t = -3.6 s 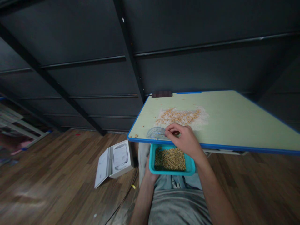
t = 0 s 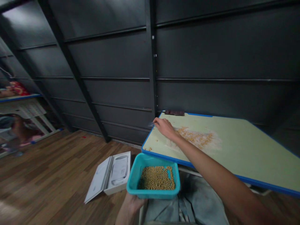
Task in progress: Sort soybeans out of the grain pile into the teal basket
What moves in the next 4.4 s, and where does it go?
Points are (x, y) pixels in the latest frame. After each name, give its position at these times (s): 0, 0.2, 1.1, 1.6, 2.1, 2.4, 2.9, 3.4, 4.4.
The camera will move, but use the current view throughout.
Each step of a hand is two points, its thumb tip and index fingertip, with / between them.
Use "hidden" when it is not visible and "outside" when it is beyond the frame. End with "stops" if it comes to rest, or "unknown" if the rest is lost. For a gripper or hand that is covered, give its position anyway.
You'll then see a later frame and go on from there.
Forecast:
teal plastic basket: (154, 177) (154, 176) (158, 175) (159, 177) (169, 184) (167, 181) (166, 179) (167, 180) (179, 184)
clear plastic protractor: (152, 124) (150, 126) (144, 144) (154, 138) (154, 134) (152, 137) (150, 143) (150, 146) (183, 133)
left hand: (148, 177)/(151, 168) (147, 177)/(152, 167) (148, 178)/(147, 174) (149, 179)/(149, 177) (158, 182)/(160, 177) (156, 179)/(159, 175) (154, 176)/(158, 169) (154, 173)/(159, 170) (166, 175)/(171, 172)
right hand: (156, 124)/(153, 124) (154, 125)/(151, 126) (151, 143)/(145, 144) (161, 139)/(157, 138) (159, 135)/(154, 134) (156, 138)/(152, 137) (155, 142)/(150, 141) (156, 147)/(152, 146) (192, 136)/(187, 132)

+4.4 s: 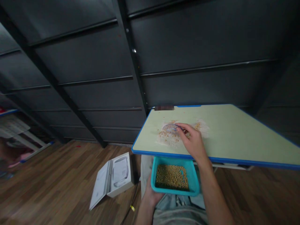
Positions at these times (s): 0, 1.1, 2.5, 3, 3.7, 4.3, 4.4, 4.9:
clear plastic protractor: (170, 128) (170, 140) (171, 134) (171, 133) (168, 139) (166, 142) stops
right hand: (178, 130)/(174, 126) (176, 140)/(173, 139) (176, 132)/(173, 131) (176, 132)/(174, 130) (173, 136)/(170, 135) (171, 139)/(168, 138) stops

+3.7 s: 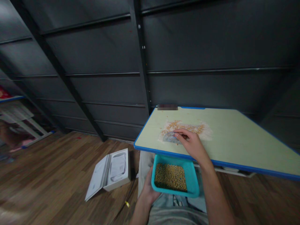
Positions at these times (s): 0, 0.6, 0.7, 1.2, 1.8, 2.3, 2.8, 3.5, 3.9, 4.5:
clear plastic protractor: (170, 137) (169, 140) (168, 140) (169, 139) (168, 140) (165, 145) (166, 144) (175, 131) (172, 133) (169, 137)
right hand: (176, 135)/(173, 133) (174, 138)/(171, 137) (173, 138)/(170, 137) (174, 137)/(171, 135) (173, 139)/(170, 137) (170, 143)/(169, 142) (171, 142)/(167, 140) (181, 131)/(177, 127) (178, 133)/(175, 130) (176, 136)/(171, 133)

